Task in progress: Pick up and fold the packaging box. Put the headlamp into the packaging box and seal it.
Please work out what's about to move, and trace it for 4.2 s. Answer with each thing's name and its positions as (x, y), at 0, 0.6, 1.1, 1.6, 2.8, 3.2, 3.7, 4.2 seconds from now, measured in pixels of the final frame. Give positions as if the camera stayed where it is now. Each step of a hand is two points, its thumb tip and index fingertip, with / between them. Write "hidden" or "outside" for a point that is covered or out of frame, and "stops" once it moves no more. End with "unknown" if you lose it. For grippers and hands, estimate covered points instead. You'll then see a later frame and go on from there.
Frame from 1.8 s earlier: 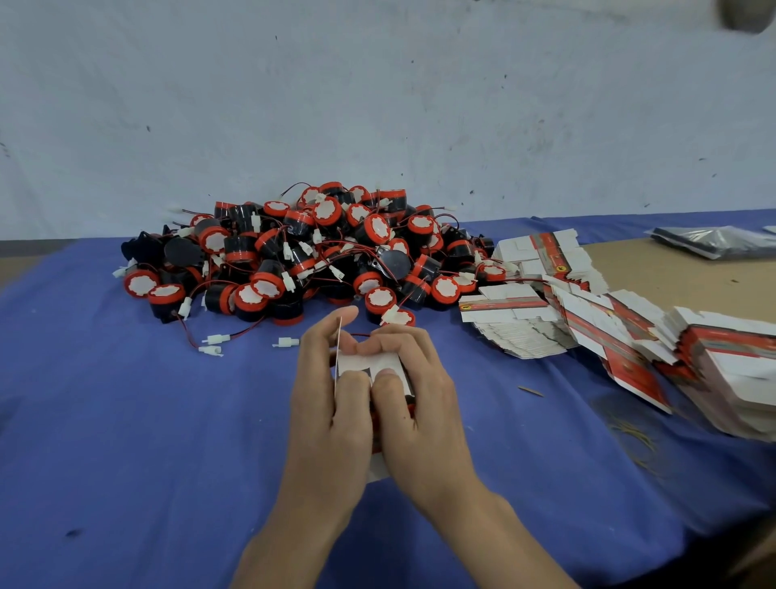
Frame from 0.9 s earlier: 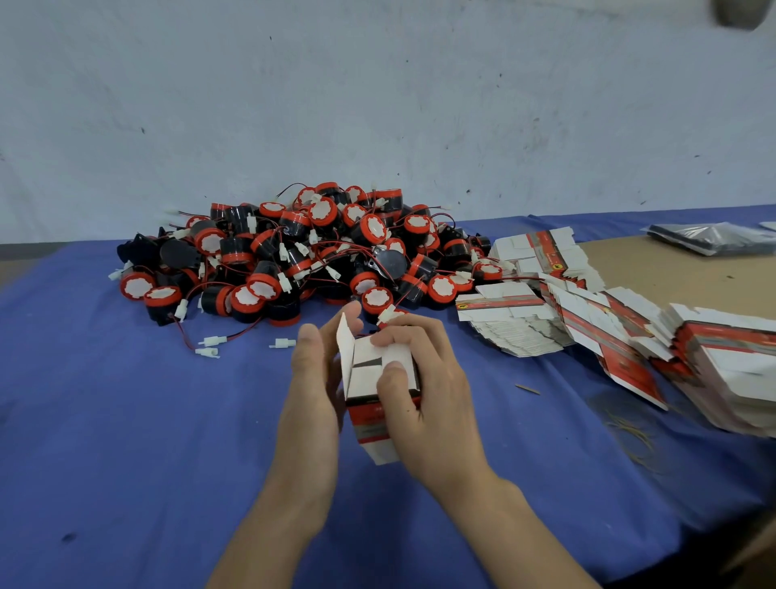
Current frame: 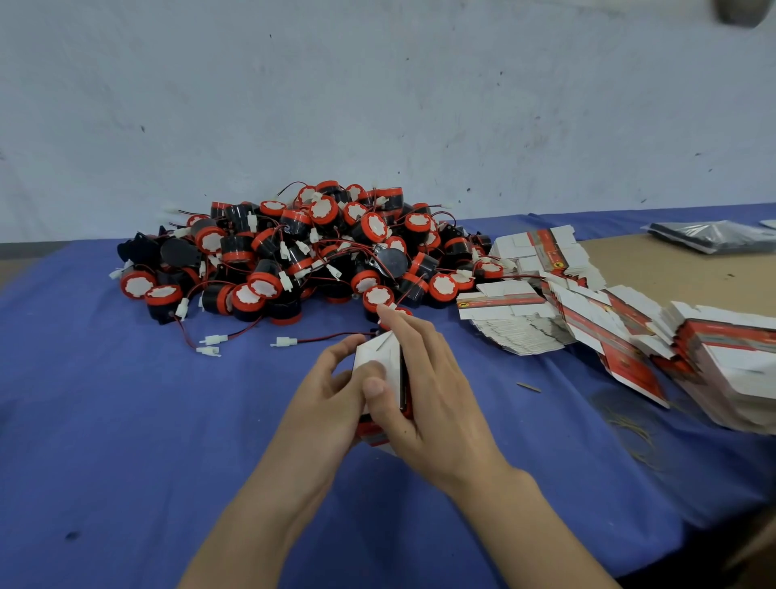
red and white packaging box: (380, 386) (376, 377) (376, 356) (339, 356) (356, 404) stops
red and black headlamp: (394, 317) (394, 317) (394, 317) (394, 317) (386, 321) (458, 300) (485, 231) (389, 267)
left hand: (375, 360)/(375, 331) (379, 366)/(369, 323) (345, 337)/(366, 336) (349, 397)/(377, 384) (268, 363)/(263, 320) (275, 361)/(268, 321) (345, 362)/(339, 300) (312, 345)/(319, 315)
right hand: (368, 365)/(378, 303) (372, 367)/(374, 306) (394, 354)/(392, 296) (401, 370)/(395, 307) (388, 333)/(402, 315) (451, 299)/(474, 275) (469, 263)/(523, 195) (390, 286)/(420, 211)

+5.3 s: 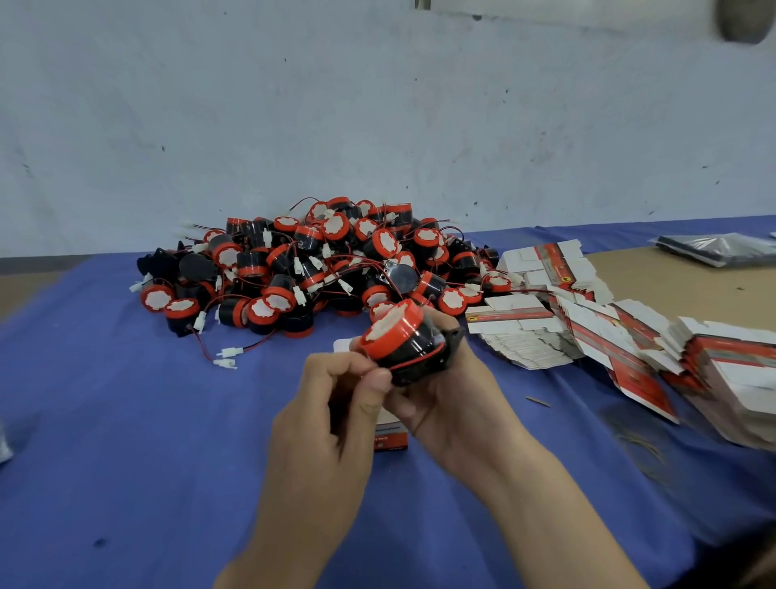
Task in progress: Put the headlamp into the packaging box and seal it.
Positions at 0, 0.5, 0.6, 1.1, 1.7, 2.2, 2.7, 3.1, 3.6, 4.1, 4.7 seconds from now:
red and white packaging box: (387, 430) (387, 430) (387, 430) (387, 430) (369, 420) (360, 426) stops
red and black headlamp: (405, 342) (398, 367) (398, 368) (391, 357) (357, 376) (363, 412) (362, 411) (356, 414) stops
left hand: (384, 376)/(379, 371) (382, 398)/(380, 352) (381, 394)/(380, 349) (369, 387)/(368, 356) (335, 398)/(346, 373) (345, 424)/(362, 408) (339, 413)/(356, 404) (322, 384)/(327, 368) (342, 392)/(343, 375) (316, 400)/(325, 391) (324, 403)/(332, 400)
right hand: (413, 309)/(362, 322) (395, 349)/(359, 349) (395, 345)/(350, 351) (401, 338)/(376, 342) (378, 435)/(376, 371) (368, 445)/(366, 389) (348, 418)/(360, 390) (345, 421)/(353, 390) (346, 421)/(355, 397) (349, 419)/(360, 387) (347, 421)/(355, 391)

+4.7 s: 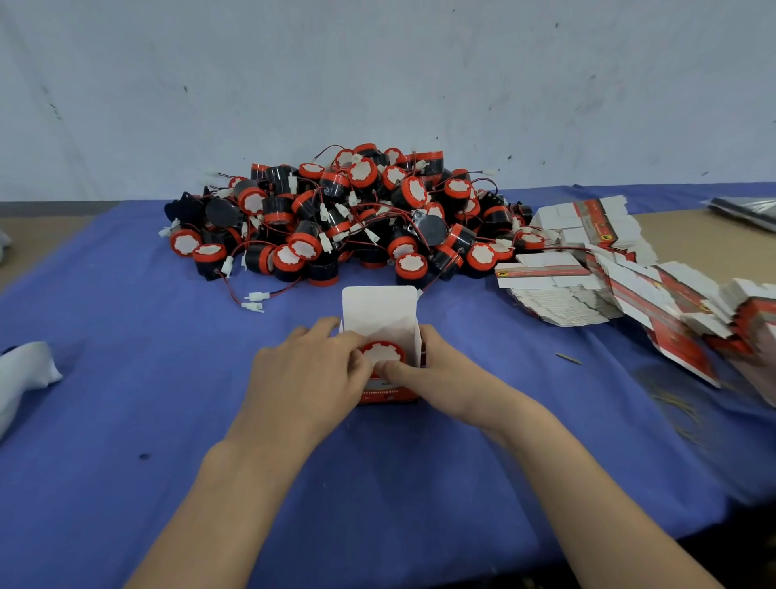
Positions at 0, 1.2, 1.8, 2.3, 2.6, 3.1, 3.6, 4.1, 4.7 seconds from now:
left hand: (351, 344)/(359, 343) (355, 337)/(345, 349) (365, 329)/(343, 356) (363, 332)/(340, 362) (360, 334)/(340, 365) (331, 326)/(346, 337) (357, 332)/(353, 334) (356, 343)/(369, 340) (370, 358)/(381, 358)
right hand: (373, 364)/(381, 337) (382, 347)/(386, 334) (379, 347)/(385, 335) (375, 342)/(384, 340) (374, 344)/(381, 339) (386, 330)/(376, 341) (410, 329)/(389, 345) (397, 345)/(398, 340) (402, 369)/(396, 347)

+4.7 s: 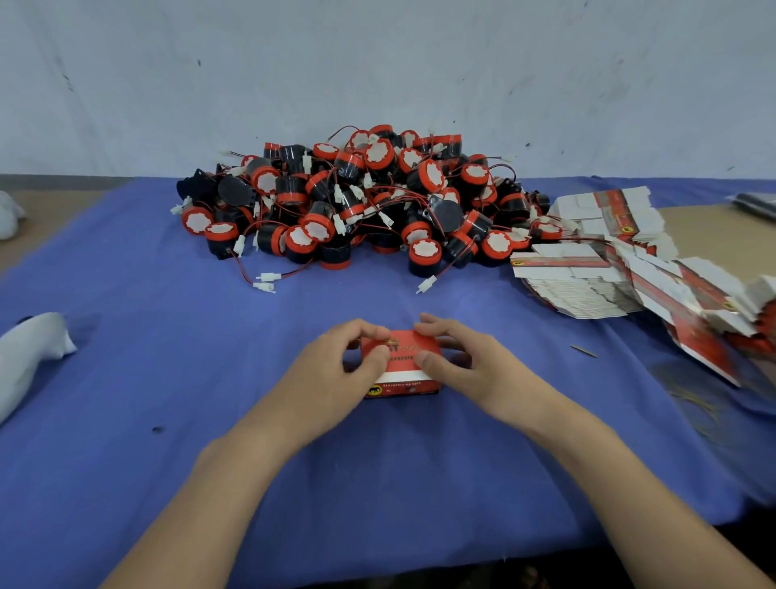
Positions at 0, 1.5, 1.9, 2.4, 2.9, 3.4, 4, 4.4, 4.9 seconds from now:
red and white packaging box: (401, 363) (405, 364) (405, 365) (403, 364) (404, 365) (402, 365) (402, 364) (405, 336) (373, 319)
left hand: (383, 342)/(395, 343) (396, 366)/(405, 334) (385, 359)/(402, 336) (383, 364)/(407, 352) (384, 371)/(403, 354) (388, 377)/(400, 359) (390, 377)/(402, 360) (375, 302)/(395, 315) (356, 289)/(365, 298)
right hand: (415, 354)/(410, 332) (425, 356)/(406, 342) (423, 352)/(409, 338) (425, 364)/(408, 345) (427, 377)/(406, 348) (428, 380)/(404, 351) (427, 382)/(404, 358) (430, 307)/(402, 316) (381, 290)/(375, 303)

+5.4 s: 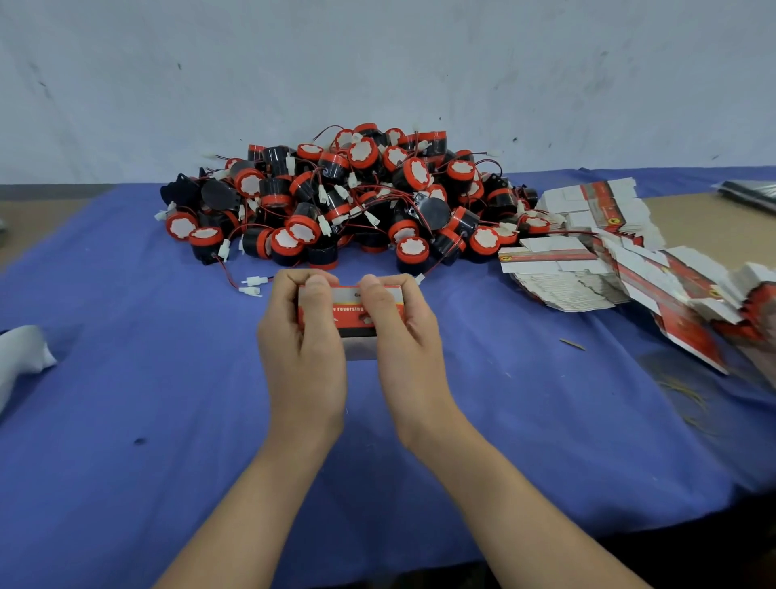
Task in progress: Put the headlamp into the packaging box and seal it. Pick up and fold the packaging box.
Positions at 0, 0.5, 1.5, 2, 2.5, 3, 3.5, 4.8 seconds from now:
red and white packaging box: (353, 316) (381, 315) (415, 320) (586, 357) hidden hidden hidden hidden
left hand: (315, 280)/(339, 284) (346, 280)/(369, 281) (376, 289)/(406, 292) (551, 338)/(576, 348) unknown
right hand: (363, 283)/(356, 299) (395, 285)/(388, 306) (436, 286)/(416, 305) outside/(706, 261) outside/(755, 349) (497, 323)/(496, 289) (497, 289)/(504, 246) (577, 291)/(570, 286)

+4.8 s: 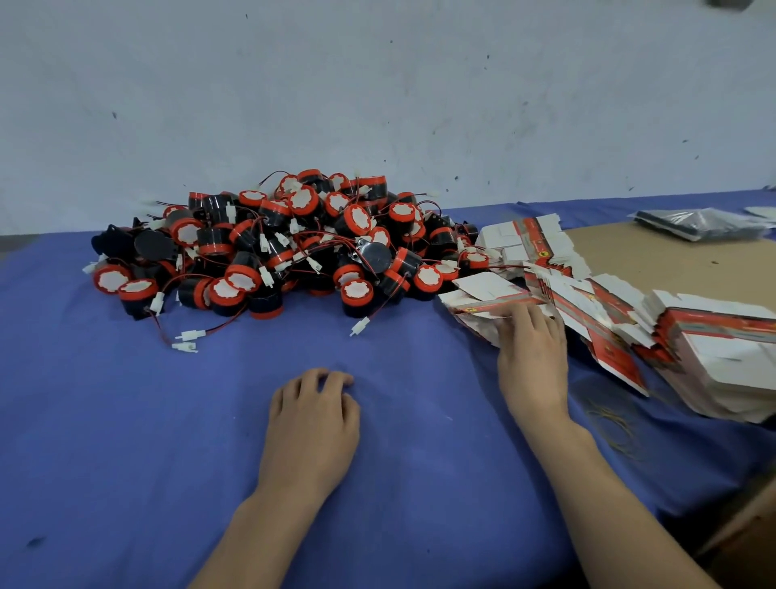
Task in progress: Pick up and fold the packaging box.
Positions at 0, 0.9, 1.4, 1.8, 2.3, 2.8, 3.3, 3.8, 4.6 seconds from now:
red and white packaging box: (495, 299) (389, 340) (371, 343) (351, 361) (347, 370) (341, 379) (345, 375) (349, 390) (353, 383)
left hand: (341, 392)/(347, 374) (343, 351)/(348, 342) (355, 375)/(347, 342) (333, 349)/(335, 312) (325, 341)/(353, 317) (305, 350)/(306, 306) (306, 341)/(297, 295) (324, 366)/(328, 334) (295, 325)/(342, 313)
right hand: (509, 327)/(503, 322) (419, 294)/(445, 259) (354, 325)/(445, 251) (360, 342)/(384, 288) (373, 323)/(352, 296) (342, 344)/(326, 321) (342, 341)/(325, 346) (345, 362)/(335, 331) (355, 369)/(343, 339)

